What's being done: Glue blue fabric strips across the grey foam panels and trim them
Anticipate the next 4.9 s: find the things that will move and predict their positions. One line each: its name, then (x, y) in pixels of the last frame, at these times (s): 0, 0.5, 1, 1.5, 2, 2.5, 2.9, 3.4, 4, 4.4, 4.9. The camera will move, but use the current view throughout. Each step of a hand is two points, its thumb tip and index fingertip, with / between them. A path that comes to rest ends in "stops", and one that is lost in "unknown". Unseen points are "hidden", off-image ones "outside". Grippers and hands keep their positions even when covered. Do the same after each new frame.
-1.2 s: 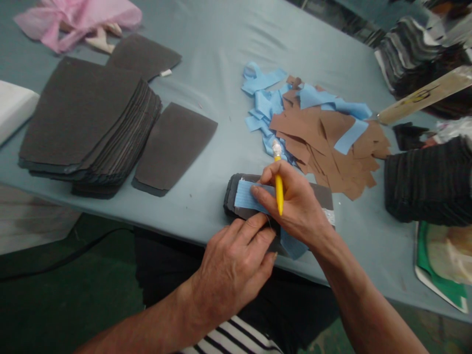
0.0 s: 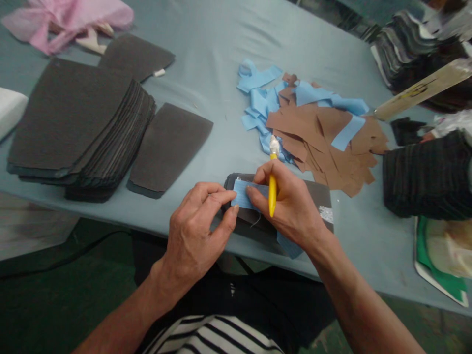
yellow-handled glue brush: (273, 175) (273, 176) (274, 176) (272, 175) (272, 174) (271, 174) (270, 174) (271, 174) (273, 177) (288, 182) (348, 201)
blue fabric strip: (256, 198) (256, 197) (250, 197) (247, 196) (245, 195) (245, 195) (244, 195) (244, 194) (250, 197) (259, 197) (280, 202)
left hand: (232, 204)/(235, 196) (234, 201)/(241, 190) (234, 201)/(240, 190) (233, 200)/(241, 190) (233, 201)/(241, 190) (234, 201)/(240, 190) (228, 190)/(232, 180) (226, 189)/(227, 171) (238, 195)/(241, 184) stops
right hand: (252, 192)/(259, 186) (251, 191)/(258, 186) (247, 186)/(258, 185) (249, 186)/(256, 185) (248, 186)/(255, 185) (246, 185)/(254, 184) (247, 186)/(253, 184) (248, 185)/(253, 183) (258, 184)/(254, 178) (267, 195)/(266, 186) (318, 203)/(324, 202)

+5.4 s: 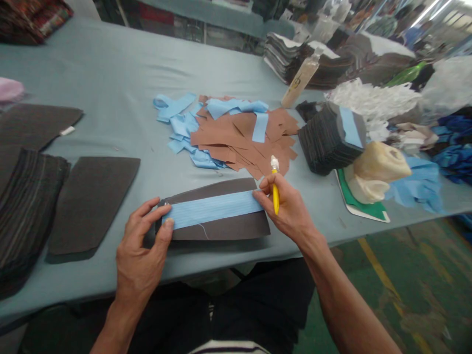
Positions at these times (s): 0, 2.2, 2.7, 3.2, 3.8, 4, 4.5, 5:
yellow-handled glue brush: (275, 185) (294, 190) (288, 202) (291, 209) (290, 210) (289, 210) (287, 217) (277, 216)
grey foam panels: (94, 204) (86, 200) (94, 195) (118, 175) (221, 205) (220, 204) (228, 209) (230, 210)
left hand: (170, 220)/(171, 209) (124, 220)/(108, 205) (111, 211)/(112, 208) (108, 189)/(109, 191) (206, 236)/(202, 185) (205, 240)/(199, 181) (200, 231)/(214, 184) (198, 237)/(221, 186)
right hand: (256, 193)/(262, 191) (268, 194)/(279, 195) (266, 201)/(274, 203) (270, 211)/(274, 210) (273, 209)/(272, 209) (270, 210)/(272, 211) (259, 236)/(268, 223) (250, 237)/(266, 229)

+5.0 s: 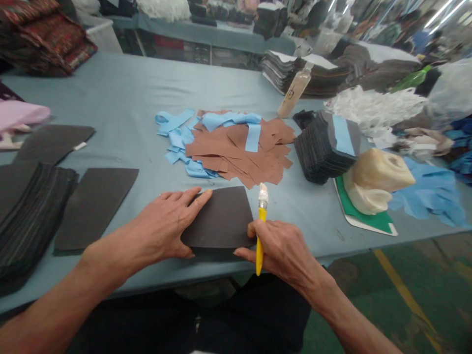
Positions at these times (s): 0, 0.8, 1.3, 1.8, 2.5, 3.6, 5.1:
yellow-handled glue brush: (262, 226) (258, 204) (228, 204) (226, 205) (193, 205) (162, 210) (167, 215)
grey foam panels: (215, 218) (207, 220) stops
left hand: (186, 245)/(211, 195) (187, 245)/(212, 193) (191, 259)/(210, 197) (216, 259)/(205, 215) (205, 242)/(204, 217) (213, 246)/(217, 217) (210, 244)/(213, 217)
right hand: (234, 247)/(251, 238) (230, 220)/(238, 219) (210, 220)/(213, 218) (211, 218)/(213, 218) (180, 193)/(188, 206) (143, 202)/(156, 222) (147, 209)/(163, 228)

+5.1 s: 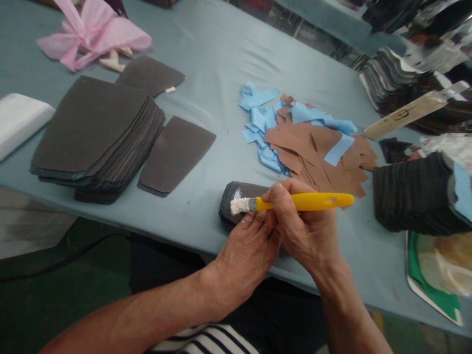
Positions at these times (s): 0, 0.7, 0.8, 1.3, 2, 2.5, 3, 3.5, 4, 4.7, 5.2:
yellow-handled glue brush: (290, 203) (297, 197) (293, 200) (324, 201) (413, 243) (408, 247) (426, 254) (413, 241) (420, 248) (398, 240) (397, 237)
left hand: (274, 237)/(285, 214) (276, 238)/(286, 214) (274, 237)/(285, 216) (274, 239)/(286, 215) (274, 236)/(287, 211) (285, 244)/(289, 211) (284, 238)/(292, 212) (280, 234)/(301, 210) (263, 229)/(293, 209) (272, 232)/(307, 212) (275, 233)/(299, 211)
right hand: (270, 187)/(271, 212) (275, 175)/(273, 200) (273, 178)/(273, 203) (302, 174)/(293, 202) (434, 224)/(393, 237) (436, 230)/(386, 239) (464, 241)/(408, 245) (457, 235)/(399, 235) (446, 234)/(403, 241) (401, 221)/(383, 238) (404, 220)/(380, 238)

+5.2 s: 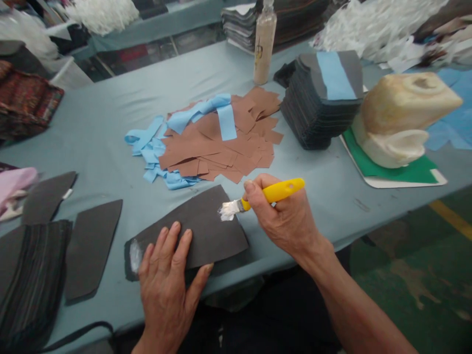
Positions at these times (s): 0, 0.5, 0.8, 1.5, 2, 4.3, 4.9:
yellow-handled glue brush: (260, 198) (276, 200) (263, 196) (267, 200) (271, 201) hidden hidden
bunch of blue fabric strips: (198, 111) (198, 111) (198, 111) (198, 111) (198, 111) (191, 109) (195, 154)
left hand: (200, 257)/(191, 230) (202, 257)/(191, 233) (202, 257)/(190, 233) (203, 258)/(192, 232) (204, 258)/(191, 232) (206, 109)/(204, 102) (180, 166)/(198, 154)
right hand: (247, 182)/(255, 206) (260, 174)/(263, 202) (250, 173)/(258, 198) (256, 175)/(261, 201) (256, 176)/(259, 201) unknown

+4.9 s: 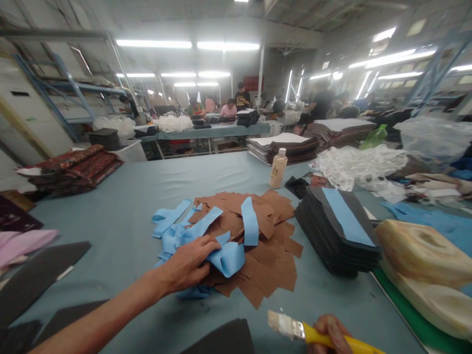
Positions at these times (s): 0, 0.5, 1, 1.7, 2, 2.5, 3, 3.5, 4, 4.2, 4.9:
yellow-handled glue brush: hidden hidden (325, 336) (346, 340) outside outside hidden hidden outside outside outside
blue fabric strip: (250, 221) (249, 219) (228, 222) (153, 266) outside outside hidden hidden outside outside outside
left hand: (201, 266)/(222, 255) (250, 215)/(244, 207) (233, 211)/(230, 204) (145, 248)/(168, 229) outside unknown

